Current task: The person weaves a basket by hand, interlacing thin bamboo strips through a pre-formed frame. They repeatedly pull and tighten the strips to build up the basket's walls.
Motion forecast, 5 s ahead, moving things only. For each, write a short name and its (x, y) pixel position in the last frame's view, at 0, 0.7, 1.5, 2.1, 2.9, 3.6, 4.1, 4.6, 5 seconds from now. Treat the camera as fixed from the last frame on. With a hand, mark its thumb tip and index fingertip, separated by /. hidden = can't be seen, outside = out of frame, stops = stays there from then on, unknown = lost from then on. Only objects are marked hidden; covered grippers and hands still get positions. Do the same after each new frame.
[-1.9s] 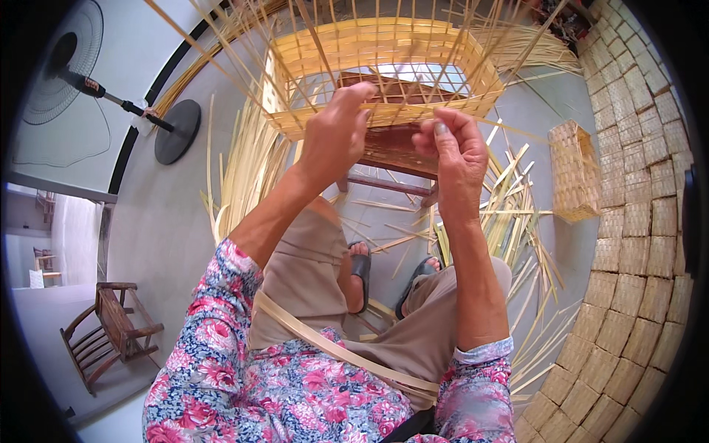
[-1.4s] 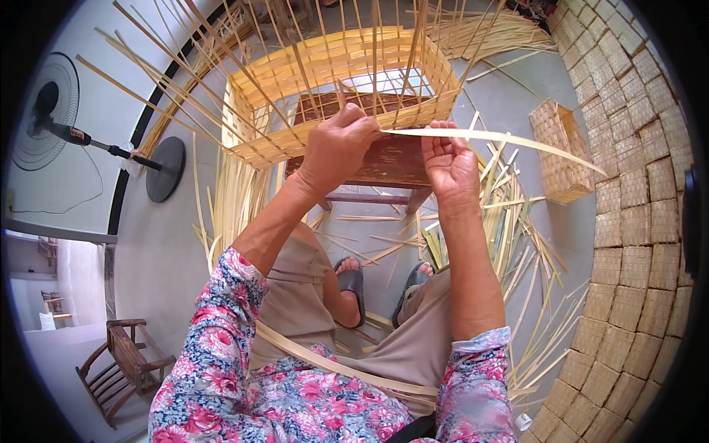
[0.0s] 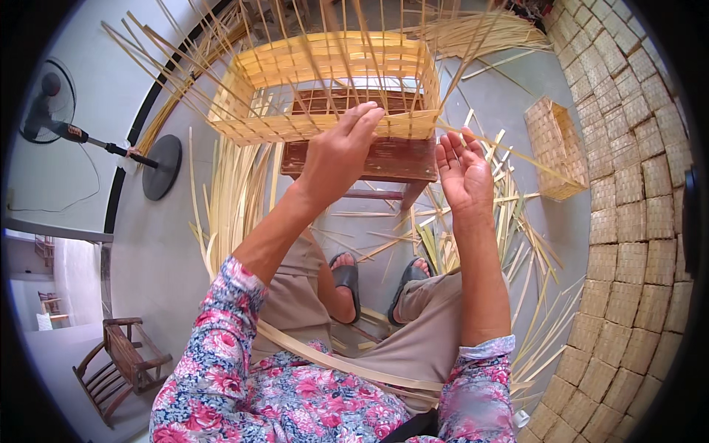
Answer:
unfinished woven bamboo basket: (330, 86) (317, 86) (318, 92) (316, 101) (350, 124) (351, 131) (348, 160) (347, 186) (345, 164)
thin yellow bamboo weaving strip: (482, 140) (416, 161) (477, 94) (442, 139) (449, 190) (448, 191) (442, 177) (438, 177) (447, 167)
left hand: (370, 136)/(374, 118) (382, 124)/(377, 117) (380, 104)/(377, 102) (313, 120)/(313, 110) (341, 150)/(342, 142) (339, 149)/(339, 147) (331, 185)/(333, 176) (333, 187)/(331, 167) (324, 180)/(328, 166)
right hand: (461, 145)/(462, 132) (379, 114)/(382, 104) (493, 121)/(482, 120) (411, 142)/(413, 125) (367, 160)/(363, 152) (364, 161)/(364, 157) (352, 175)/(366, 169) (347, 182)/(367, 178) (346, 168)/(366, 164)

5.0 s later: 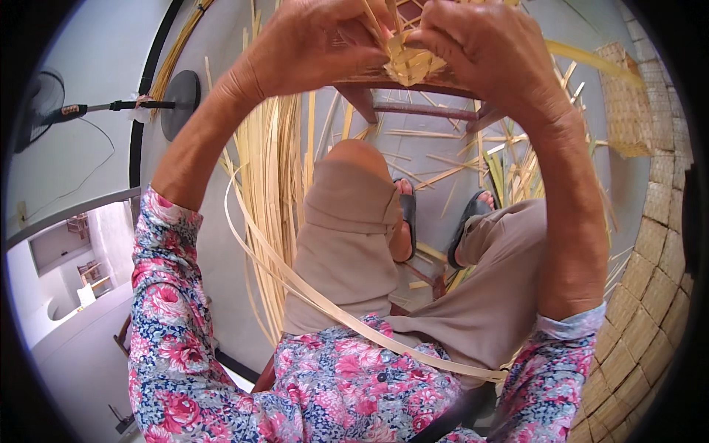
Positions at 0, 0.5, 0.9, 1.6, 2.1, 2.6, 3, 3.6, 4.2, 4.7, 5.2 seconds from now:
unfinished woven bamboo basket: (415, 33) outside outside outside outside outside outside outside outside outside outside
thin yellow bamboo weaving strip: (565, 51) outside (497, 31) (515, 75) (507, 35) outside outside (376, 13) (365, 27) (364, 22) (371, 19)
left hand: (383, 55)/(389, 36) (355, 29)/(353, 27) (358, 27)/(353, 25) (378, 24)/(370, 21) (360, 25)/(352, 25) (347, 14)/(349, 13) (352, 13)/(352, 14) (310, 25)/(310, 26) (270, 19)/(269, 6) (305, 13)/(298, 10) (297, 7)/(296, 7)
right hand: (417, 38)/(445, 37) (452, 17)/(441, 14) outside outside outside outside outside (465, 16)/(463, 12) (460, 49)/(452, 50) (457, 49)/(447, 44) (460, 45)/(457, 41)

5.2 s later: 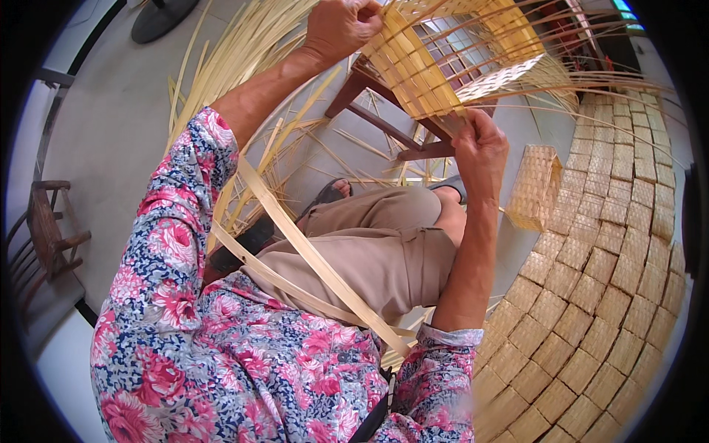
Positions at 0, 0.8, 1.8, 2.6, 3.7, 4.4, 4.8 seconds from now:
unfinished woven bamboo basket: (454, 50) (462, 52) (449, 97) (427, 104) (482, 74) (493, 64) (492, 64)
thin yellow bamboo weaving strip: (421, 64) (444, 88) (426, 112) (432, 104) (445, 76) (429, 67) (454, 92)
left hand: (379, 11)/(376, 8) (428, 94)/(456, 82) (413, 110)/(420, 107) (426, 102)/(436, 95) (415, 61)/(412, 59) (417, 65)/(417, 61) (424, 62)/(431, 57)
right hand: (461, 120)/(460, 116) (462, 116)/(460, 112) (426, 113)/(442, 118) (435, 104)/(444, 107) (444, 95)/(445, 83) (448, 70)/(449, 63) (475, 93)/(466, 84)

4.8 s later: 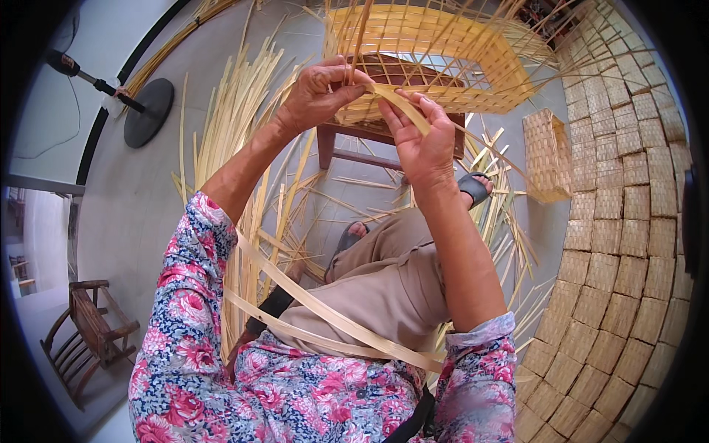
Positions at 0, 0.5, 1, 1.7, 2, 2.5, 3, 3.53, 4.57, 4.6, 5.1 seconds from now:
unfinished woven bamboo basket: (427, 61) (424, 65) (424, 63) (428, 72) (426, 77) (410, 74) (392, 58) (400, 82) (434, 119) (374, 80) (374, 80)
thin yellow bamboo weaving strip: (404, 105) (402, 81) (403, 81) (402, 77) (400, 78) (387, 80) hidden hidden hidden hidden hidden
long pale bamboo strip: (327, 312) (327, 312) (327, 312) (327, 312) (327, 312) (327, 312) (327, 312) (327, 312) (327, 312) (327, 312) (320, 266)
left hand: (365, 91)/(369, 83) (361, 84)/(370, 79) (364, 82)/(372, 78) (360, 75)/(364, 72) (355, 72)/(357, 73) (330, 74)/(337, 57) (305, 69)/(283, 38) (282, 74)/(289, 57) (291, 152)/(297, 144) (285, 172)/(293, 163) (297, 241)/(291, 228)
right hand: (424, 96)/(413, 92) (424, 78)/(443, 79) (461, 88)/(450, 84) (440, 76)/(436, 68) (443, 88)/(434, 76) (440, 86)/(444, 76) (434, 85)/(449, 78) (435, 113)/(440, 126) (455, 135)/(456, 114) (453, 143)/(451, 124) (353, 264)/(344, 237)

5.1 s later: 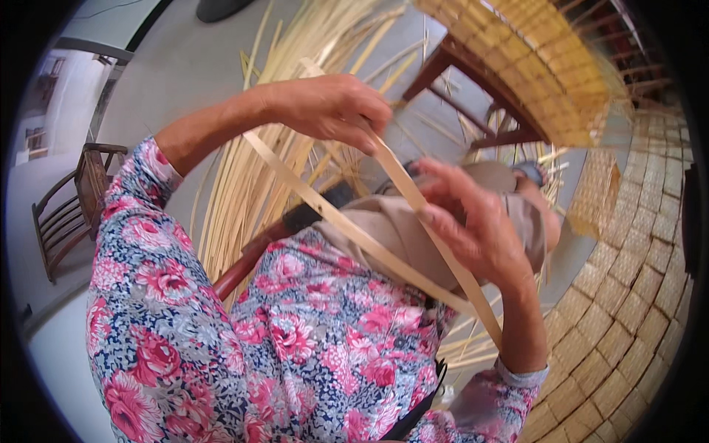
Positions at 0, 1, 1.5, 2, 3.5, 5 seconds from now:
long pale bamboo strip: (415, 199) (449, 122) (368, 109) (434, 84) (479, 31) (497, 55)
long pale bamboo strip with dark knot: (354, 235) (354, 235) (354, 235) (376, 104) (461, 39) (484, 67)
left hand: (369, 157)/(366, 140) (355, 36)/(356, 13) (239, 165)/(243, 162) (256, 164)/(257, 158) (286, 174)/(283, 166) (278, 166)/(278, 162)
right hand: (433, 210)/(431, 175) (520, 257)/(514, 246) (406, 256)/(411, 240) (450, 212)/(454, 208) (528, 181)/(514, 173) (520, 184)/(505, 176)

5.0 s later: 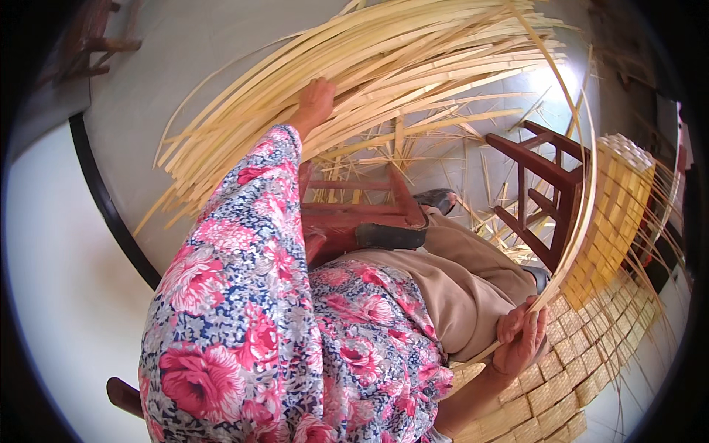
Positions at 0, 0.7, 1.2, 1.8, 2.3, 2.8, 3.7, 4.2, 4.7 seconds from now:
long pale bamboo strip: (584, 216) (511, 226) (468, 322) (489, 276) stops
long pale bamboo strip with dark knot: (576, 227) (506, 231) (467, 330) (484, 381) stops
small bunch of bamboo strips: (338, 91) (339, 2) hidden (584, 261) (472, 313) (438, 262) (461, 352) stops
long flat tan bamboo strip: hidden hidden hidden hidden hidden hidden (550, 286) (570, 279) (564, 290)
left hand: (326, 98)/(328, 93) (376, 0)/outside unknown
right hand: (535, 312)/(531, 298) (496, 277)/(490, 268) (444, 273)/(442, 257) (571, 362)/(593, 387) (450, 374)/(463, 369) (421, 359)/(435, 358) (476, 382)/(484, 373) (499, 389)/(493, 389) (509, 355)/(511, 351)

